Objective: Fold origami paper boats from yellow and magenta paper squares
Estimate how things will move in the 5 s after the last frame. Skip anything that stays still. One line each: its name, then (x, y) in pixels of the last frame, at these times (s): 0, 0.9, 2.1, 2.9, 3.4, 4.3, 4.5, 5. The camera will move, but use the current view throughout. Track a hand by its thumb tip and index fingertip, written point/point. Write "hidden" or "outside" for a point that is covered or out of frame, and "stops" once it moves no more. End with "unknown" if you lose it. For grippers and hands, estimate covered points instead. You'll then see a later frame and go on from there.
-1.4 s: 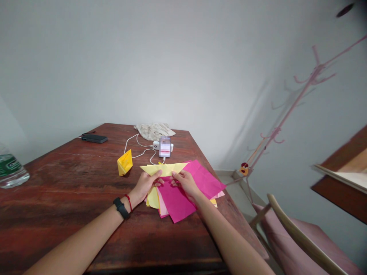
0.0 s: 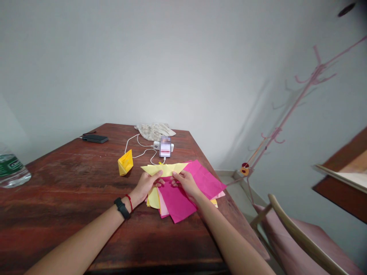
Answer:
pale yellow paper boat: (166, 170) (165, 170) (167, 167) (168, 170) (168, 172) (170, 173) (170, 174) (173, 175)
left hand: (164, 173)/(163, 174) (165, 173)/(163, 174) (162, 169)/(161, 175) (163, 179)/(168, 169) (158, 179)/(169, 171) (161, 180)/(171, 176) (161, 181)/(172, 178) (155, 173)/(164, 170)

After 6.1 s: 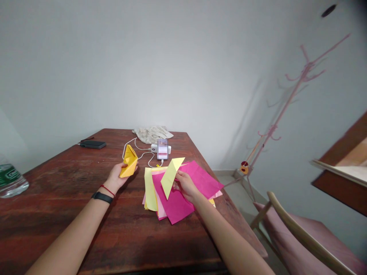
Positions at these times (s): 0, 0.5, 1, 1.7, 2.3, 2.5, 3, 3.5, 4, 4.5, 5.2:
pale yellow paper boat: (170, 175) (170, 177) (170, 177) (169, 179) (167, 183) stops
golden yellow paper boat: (130, 161) (131, 166) (137, 166) (152, 175) (157, 180) (158, 180) (158, 182) (159, 181) (157, 179) (158, 179) (164, 184)
left hand: (129, 166)/(132, 158) (125, 165)/(135, 160) (133, 164)/(144, 162) (147, 163)/(158, 166) (158, 171)/(159, 163) (159, 172)/(159, 163) (161, 174)/(160, 163) (160, 174)/(160, 164) (157, 171)/(156, 162) (159, 172)/(157, 162) (166, 182)/(163, 168)
right hand: (171, 173)/(170, 177) (169, 175)/(170, 178) (169, 174)/(170, 178) (169, 174)/(168, 178) (166, 178)/(165, 181) (166, 178)/(166, 182) (167, 177)/(166, 180) (166, 176)/(167, 181) (166, 177)/(166, 181) (166, 177)/(166, 182) (164, 182)/(165, 187)

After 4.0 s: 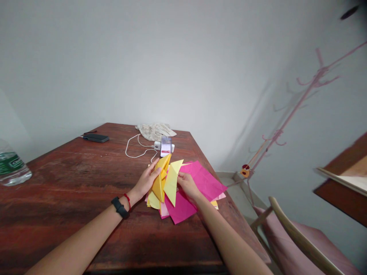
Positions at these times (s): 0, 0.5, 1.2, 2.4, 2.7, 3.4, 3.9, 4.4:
golden yellow paper boat: (161, 176) (161, 177) (168, 182) (142, 167) stops
left hand: (162, 169)/(160, 159) (163, 170)/(161, 160) (170, 180)/(167, 166) (147, 163)/(143, 152) (167, 185)/(175, 178) (163, 183)/(168, 173) (162, 182)/(170, 175) (163, 182)/(169, 182)
right hand: (170, 175)/(169, 179) (170, 176)/(170, 180) (168, 180)/(168, 185) (168, 179)/(165, 182) (168, 180)/(167, 185) (167, 182)/(166, 187) (164, 183)/(165, 189) (161, 186)/(163, 194)

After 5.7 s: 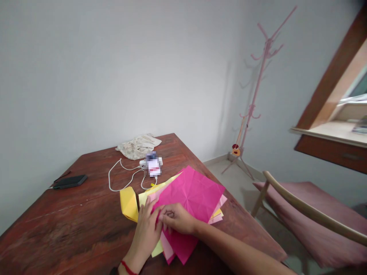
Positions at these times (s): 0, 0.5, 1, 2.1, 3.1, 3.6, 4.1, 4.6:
magenta paper square: (189, 204) (190, 207) (195, 201) (198, 246) (167, 189) (161, 189) (161, 188) (164, 195)
left hand: (161, 217)/(164, 208) (161, 214)/(168, 210) (167, 217)/(152, 193) (180, 232)/(179, 208) (151, 204)/(148, 200) (148, 201)/(142, 204) (145, 202)/(133, 198) (152, 205)/(145, 193)
right hand: (158, 218)/(161, 224) (169, 196)/(168, 199) (172, 188)/(165, 188) (181, 182)/(166, 191) (193, 171)/(190, 177) (204, 169)/(187, 176) (177, 184)/(184, 169) (172, 191)/(175, 176)

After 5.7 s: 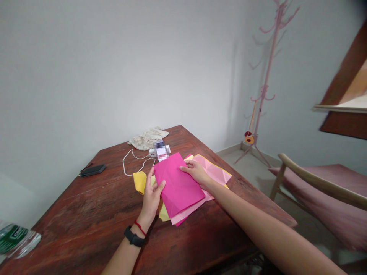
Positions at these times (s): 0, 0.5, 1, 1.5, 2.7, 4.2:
magenta paper square: (178, 184) (179, 183) (181, 177) (181, 179) (170, 176) (160, 170)
left hand: (166, 182)/(159, 171) (167, 183)/(167, 180) (168, 184)/(169, 181) (167, 186)/(166, 173) (166, 186)/(164, 175) (166, 181)/(168, 184)
right hand: (179, 167)/(180, 166) (181, 165)/(182, 165) (185, 162)/(188, 163) (183, 164)/(184, 165) (189, 156)/(183, 159) (180, 171)/(182, 169)

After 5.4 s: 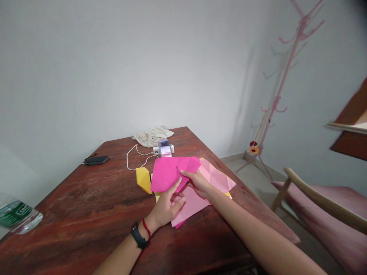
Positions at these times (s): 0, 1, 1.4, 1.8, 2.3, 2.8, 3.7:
magenta paper square: (173, 172) (185, 168) (184, 170) (185, 169) (186, 172) (183, 179) (172, 178)
left hand: (184, 199)/(181, 180) (175, 190)/(179, 180) (172, 190)/(179, 183) (169, 190)/(177, 179) (172, 195)/(183, 185) (175, 198)/(183, 187) (165, 179)/(149, 166)
right hand: (181, 172)/(181, 167) (192, 166)/(193, 162) unknown

